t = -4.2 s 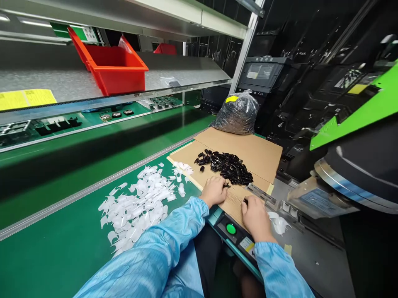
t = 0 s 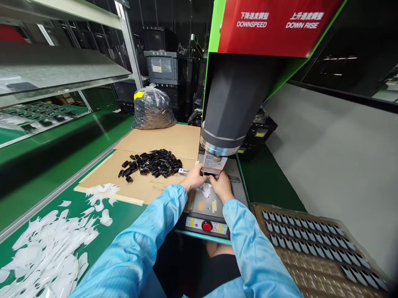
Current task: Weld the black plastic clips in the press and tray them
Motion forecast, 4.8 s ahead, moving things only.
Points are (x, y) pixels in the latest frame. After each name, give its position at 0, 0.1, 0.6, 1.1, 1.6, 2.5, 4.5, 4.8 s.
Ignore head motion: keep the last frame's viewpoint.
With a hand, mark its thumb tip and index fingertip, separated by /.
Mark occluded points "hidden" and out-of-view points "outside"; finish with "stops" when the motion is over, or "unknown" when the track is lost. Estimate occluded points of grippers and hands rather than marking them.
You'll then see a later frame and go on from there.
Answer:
black plastic clip: (202, 172) (202, 171) (197, 206) (196, 216) (194, 223) (199, 227) hidden hidden
black plastic clip: (215, 176) (215, 175) (203, 208) (202, 218) (205, 222) (209, 232) hidden hidden
left hand: (212, 177)/(209, 168) (212, 175)/(210, 169) (198, 214)/(197, 204) (197, 225)/(196, 214) (194, 221)/(196, 216) (195, 226)/(196, 221) unknown
right hand: (211, 175)/(214, 172) (212, 174)/(213, 171) (202, 213)/(203, 203) (200, 224)/(203, 213) (206, 222)/(206, 211) (202, 235)/(204, 222) (327, 276)/(328, 266) (314, 252)/(315, 246)

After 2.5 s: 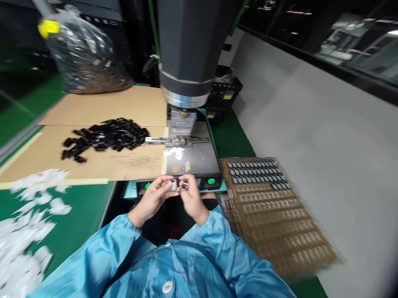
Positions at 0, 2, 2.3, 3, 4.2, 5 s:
right hand: (179, 189)/(179, 179) (266, 190)/(266, 184) (260, 178)/(261, 174) (180, 157)/(179, 158) (181, 145)/(179, 136) (185, 150)/(183, 142)

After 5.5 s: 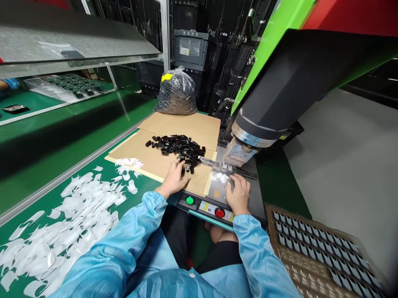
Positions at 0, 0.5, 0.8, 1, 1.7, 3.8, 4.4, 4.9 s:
black plastic clip: hidden (181, 173) (185, 174) (188, 175) (201, 179) hidden hidden (222, 162)
black plastic clip: hidden (192, 167) (201, 175) (203, 178) (231, 175) hidden hidden (234, 166)
left hand: (189, 177)/(185, 161) (184, 175)/(184, 170) (184, 174)/(186, 172) (190, 183)/(195, 185) (201, 182)/(201, 181) (194, 199)/(200, 182) (207, 173)/(206, 161) (227, 168)/(226, 162)
right hand: (230, 184)/(229, 177) (193, 170)/(192, 167) (203, 174)/(199, 175) (206, 177)/(201, 175) (233, 179)/(231, 172) unknown

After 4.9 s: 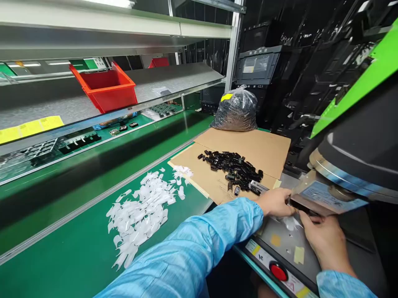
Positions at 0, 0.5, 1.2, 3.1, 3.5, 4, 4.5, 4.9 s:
black plastic clip: (289, 201) (285, 213) (266, 221) (273, 262) (274, 266) (277, 274) (277, 276) (273, 272)
black plastic clip: (313, 214) (311, 224) (307, 240) hidden (286, 278) (287, 283) stops
left hand: (297, 212)/(297, 203) (290, 223)/(289, 211) (271, 231)/(273, 219) (275, 273)/(273, 257) (280, 279)/(272, 263) (281, 289)/(276, 273) (282, 290)/(274, 275) (280, 285)/(271, 269)

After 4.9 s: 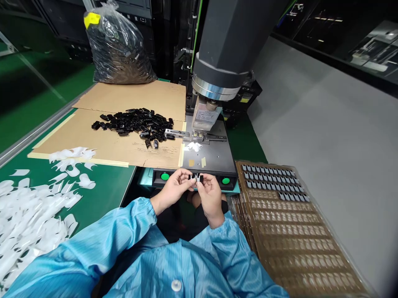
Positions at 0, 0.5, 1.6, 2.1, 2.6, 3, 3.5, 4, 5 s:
black plastic clip: (192, 176) (189, 179) (191, 185) (188, 179) (184, 191) (187, 188) (190, 184) stops
left hand: (196, 180)/(191, 176) (197, 183)/(195, 178) (196, 189)/(198, 183) (196, 183)/(196, 179) (194, 182)/(199, 181) (197, 186)/(197, 179) stops
right hand: (198, 181)/(201, 176) (199, 181)/(199, 176) (202, 183)/(200, 184) (201, 184)/(200, 180) (197, 186)/(200, 182) (201, 185)/(200, 182) (201, 185)/(199, 187) (202, 186)/(200, 188) (198, 185)/(202, 180)

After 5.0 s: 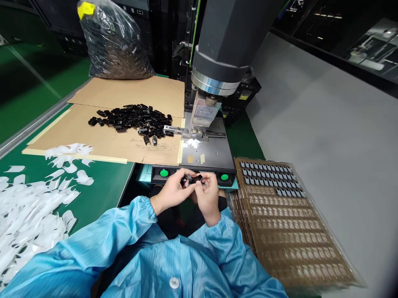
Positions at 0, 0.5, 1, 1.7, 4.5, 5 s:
black plastic clip: (187, 180) (186, 177) (187, 178) (195, 179) (277, 192) (277, 192)
black plastic clip: (198, 179) (204, 180) (203, 181) (203, 183) (275, 195) (279, 193)
left hand: (196, 183)/(194, 176) (184, 164)/(195, 169) (181, 162)/(195, 166) (196, 179)/(197, 167) (164, 157)/(160, 158) (170, 157)/(169, 159)

